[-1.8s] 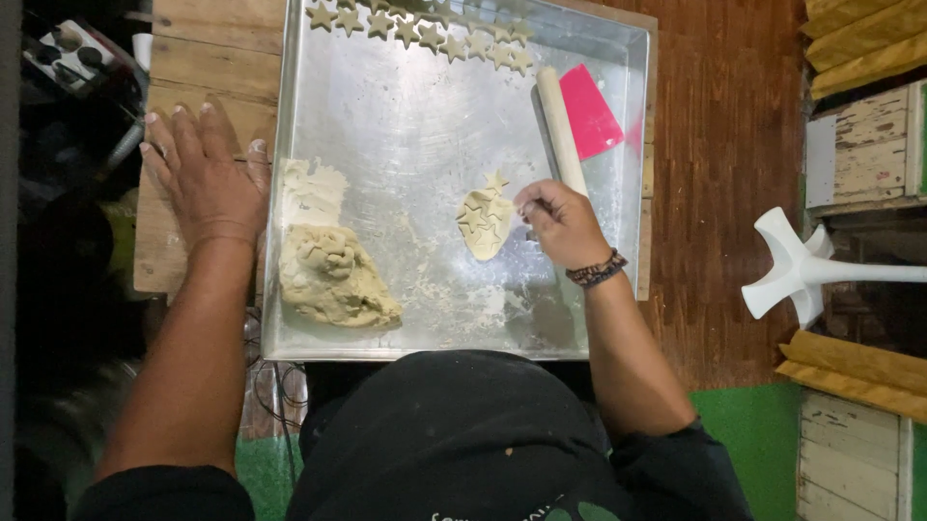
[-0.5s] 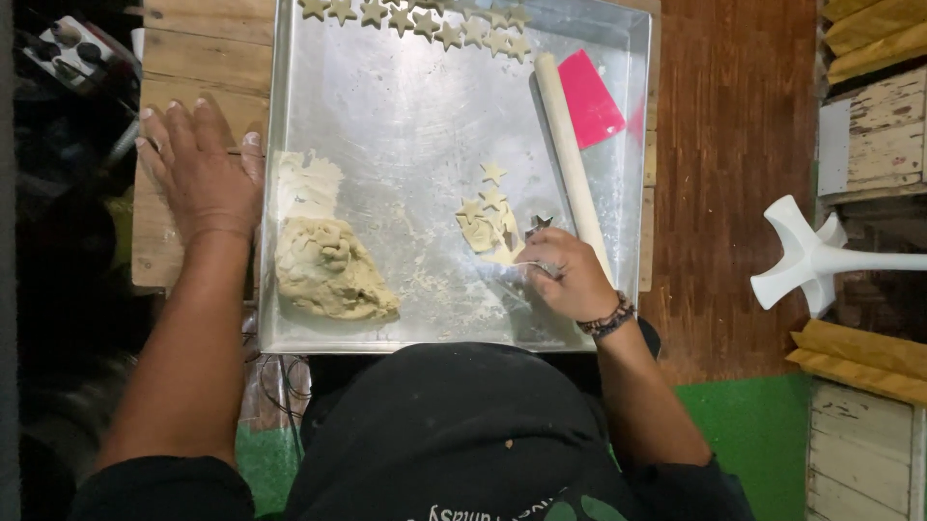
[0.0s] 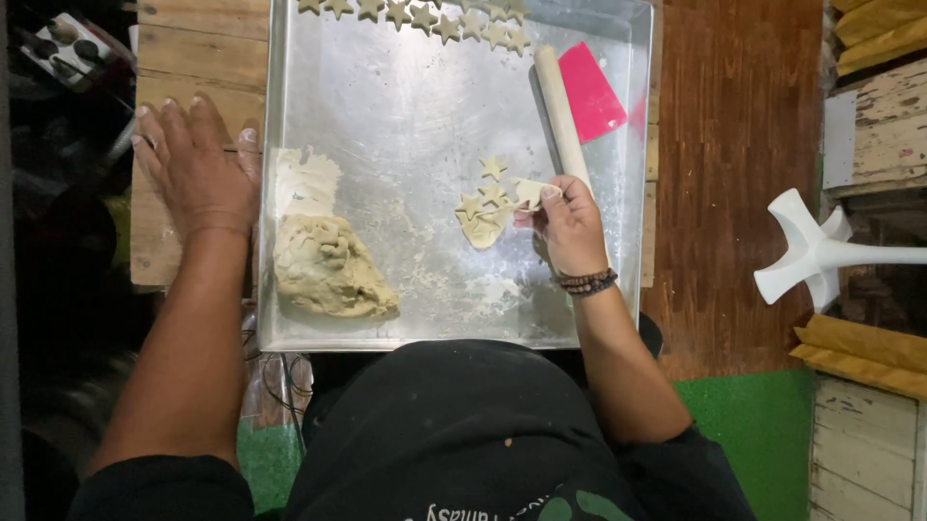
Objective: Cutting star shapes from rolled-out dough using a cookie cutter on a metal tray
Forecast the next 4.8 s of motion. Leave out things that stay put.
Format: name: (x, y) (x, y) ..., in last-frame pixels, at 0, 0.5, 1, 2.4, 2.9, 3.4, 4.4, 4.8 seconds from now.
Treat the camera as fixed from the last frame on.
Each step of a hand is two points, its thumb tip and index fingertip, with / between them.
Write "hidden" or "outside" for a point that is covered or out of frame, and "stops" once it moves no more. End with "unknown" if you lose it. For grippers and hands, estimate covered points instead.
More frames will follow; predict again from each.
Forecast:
pink plastic dough scraper: (591, 93) (591, 93) (591, 93) (633, 45) (549, 107) (676, 107) (521, 153) (511, 161)
wooden rolling pin: (572, 164) (572, 164) (572, 164) (572, 164) (552, 200) (617, 204) stops
small piece of scrap dough: (500, 213) (511, 266) stops
right hand: (546, 190)/(540, 191) (531, 251)/(527, 251) (544, 216)/(547, 260) (614, 100)/(614, 103) (524, 149)/(560, 145) (652, 162)/(662, 160) (545, 153)/(536, 132) (533, 163)/(527, 143)

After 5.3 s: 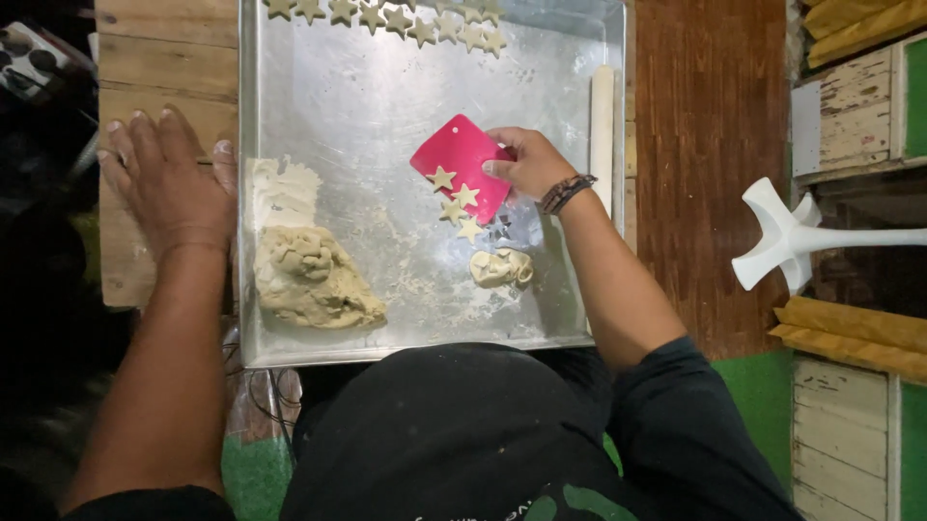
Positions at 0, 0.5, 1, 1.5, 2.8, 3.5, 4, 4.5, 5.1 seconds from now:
pink plastic dough scraper: (462, 166) (561, 71) (579, 62) (545, 64) (538, 37) (569, 72) (552, 69) (552, 66) (412, 255)
star-shaped dough cutout: (442, 178) (535, 59) (507, 45) (501, 40) stops
star-shaped dough cutout: (465, 195) (533, 88) (512, 63) (512, 63) (512, 63) (512, 63) (516, 32) stops
right hand: (485, 166)/(473, 146) (575, 78)/(579, 67) (595, 68)/(601, 50) (567, 68)/(564, 34) (560, 42)/(559, 25) (590, 77)/(587, 56) (575, 74)/(579, 47) (573, 69)/(579, 42) (417, 279)/(459, 302)

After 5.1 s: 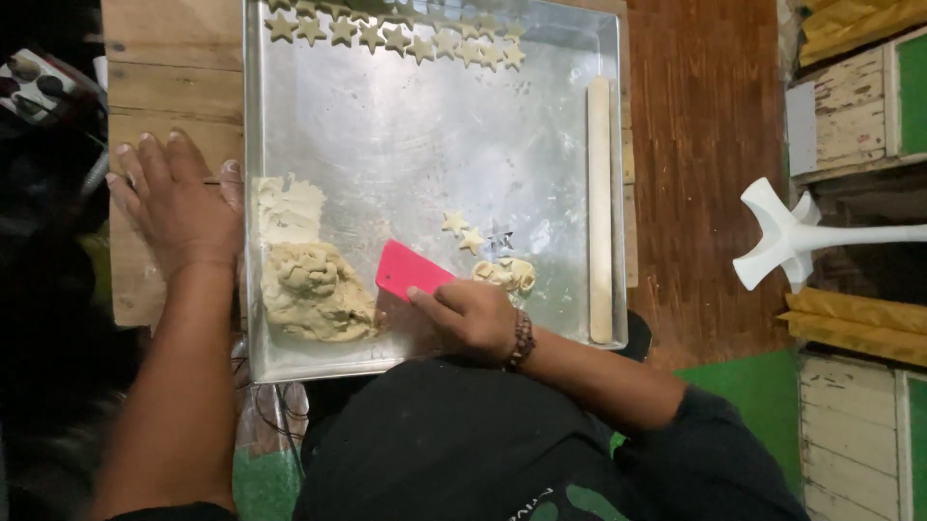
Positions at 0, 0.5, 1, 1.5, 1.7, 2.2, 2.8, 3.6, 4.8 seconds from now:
pink plastic dough scraper: (413, 275) (427, 233) (440, 151) (502, 158) (535, 151) (548, 116) (535, 98) (543, 71) (542, 98)
star-shaped dough cutout: (455, 221) (456, 221) (476, 150) (519, 95) (519, 95) (523, 94) (526, 92) (531, 89) (531, 66)
star-shaped dough cutout: (471, 240) (473, 237) (506, 167) (539, 95) (539, 95) (538, 84) (531, 65) (533, 42) (533, 39)
right hand: (418, 298)/(460, 320) (407, 249)/(442, 284) (436, 151)/(455, 203) (520, 183)/(513, 155) (555, 180)/(553, 152) (560, 142)/(569, 153) (563, 127)/(560, 126) (560, 108)/(565, 96) (565, 132)/(561, 128)

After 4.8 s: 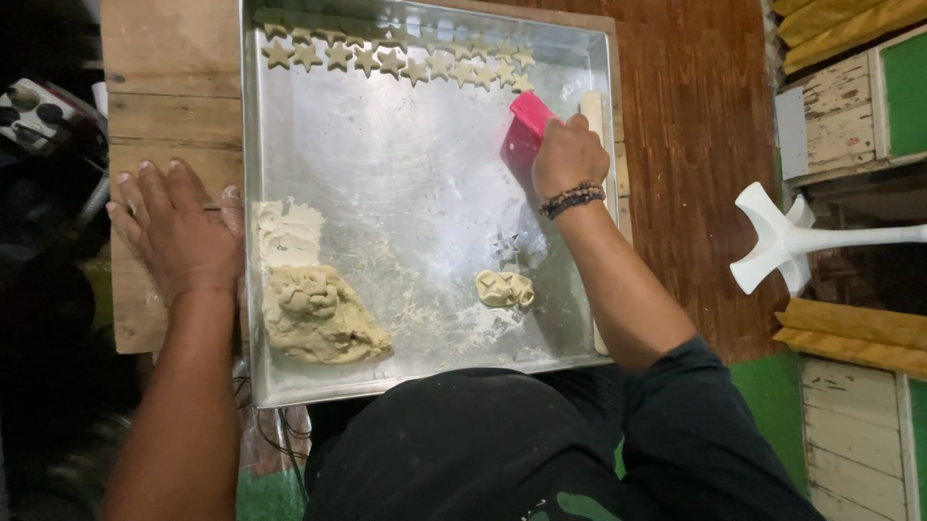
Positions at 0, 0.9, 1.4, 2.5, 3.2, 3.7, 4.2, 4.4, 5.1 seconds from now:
pink plastic dough scraper: (533, 114) (528, 125) (542, 191) stops
small piece of scrap dough: (504, 289) (504, 289) (498, 293) hidden hidden (365, 333) (380, 332) (385, 336) (384, 344)
left hand: (228, 197)/(175, 167) (228, 198)/(176, 168) (226, 201)/(169, 172) (332, 261)/(325, 234) (339, 265)/(327, 246) (342, 273)/(330, 250) (353, 287)/(350, 267) (370, 354)/(381, 328) (391, 348)/(390, 325)
right hand: (557, 148)/(553, 143) (553, 160)/(545, 159) (512, 285)/(508, 268) (359, 338)/(355, 323) (366, 337)/(359, 319) (387, 350)/(393, 351) (400, 352)/(412, 347) (384, 345)/(394, 337) (381, 355)/(385, 338)

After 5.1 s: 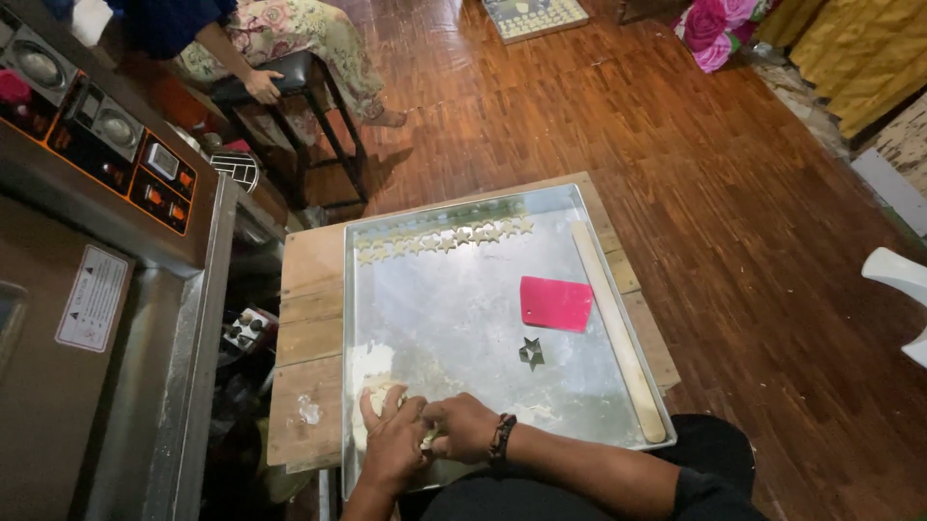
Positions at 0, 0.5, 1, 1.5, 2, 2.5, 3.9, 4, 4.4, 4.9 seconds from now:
small piece of scrap dough: (430, 437) (438, 441) (479, 426) (463, 400) (480, 393) (499, 385) (509, 398) (508, 394) (492, 386) (508, 392)
left hand: (438, 441)/(437, 424) (427, 455)/(432, 446) (429, 468)/(441, 411) (454, 386)/(459, 364) (484, 365)/(468, 392) (507, 370)/(486, 326) (533, 393)/(529, 383) (530, 333)/(470, 335) (486, 340)/(468, 313) (517, 402)/(515, 384)
right hand: (432, 450)/(435, 436) (456, 448)/(446, 443) (485, 425)/(478, 422) (444, 394)/(438, 404) (499, 350)/(473, 334) (512, 336)/(463, 345) (519, 333)/(461, 340) (516, 339)/(465, 344) (474, 370)/(482, 345) (522, 332)/(509, 369)

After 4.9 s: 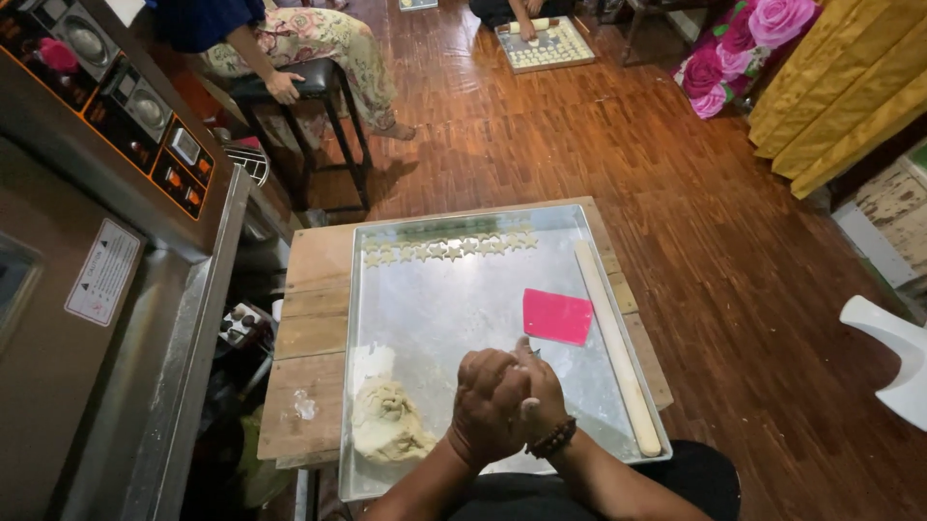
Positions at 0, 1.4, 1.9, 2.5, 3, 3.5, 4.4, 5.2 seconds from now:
left hand: (530, 398)/(526, 383) (509, 351)/(493, 321) (523, 382)/(515, 381) (537, 339)/(479, 332) (501, 345)/(486, 313) (532, 386)/(525, 376) (526, 373)/(521, 349) (518, 377)/(513, 352)
right hand: (528, 339)/(512, 375) (503, 372)/(508, 343) (542, 337)/(473, 345) (528, 340)/(469, 340) (508, 347)/(478, 368) (542, 334)/(486, 347) (527, 343)/(483, 335) (509, 368)/(504, 360)

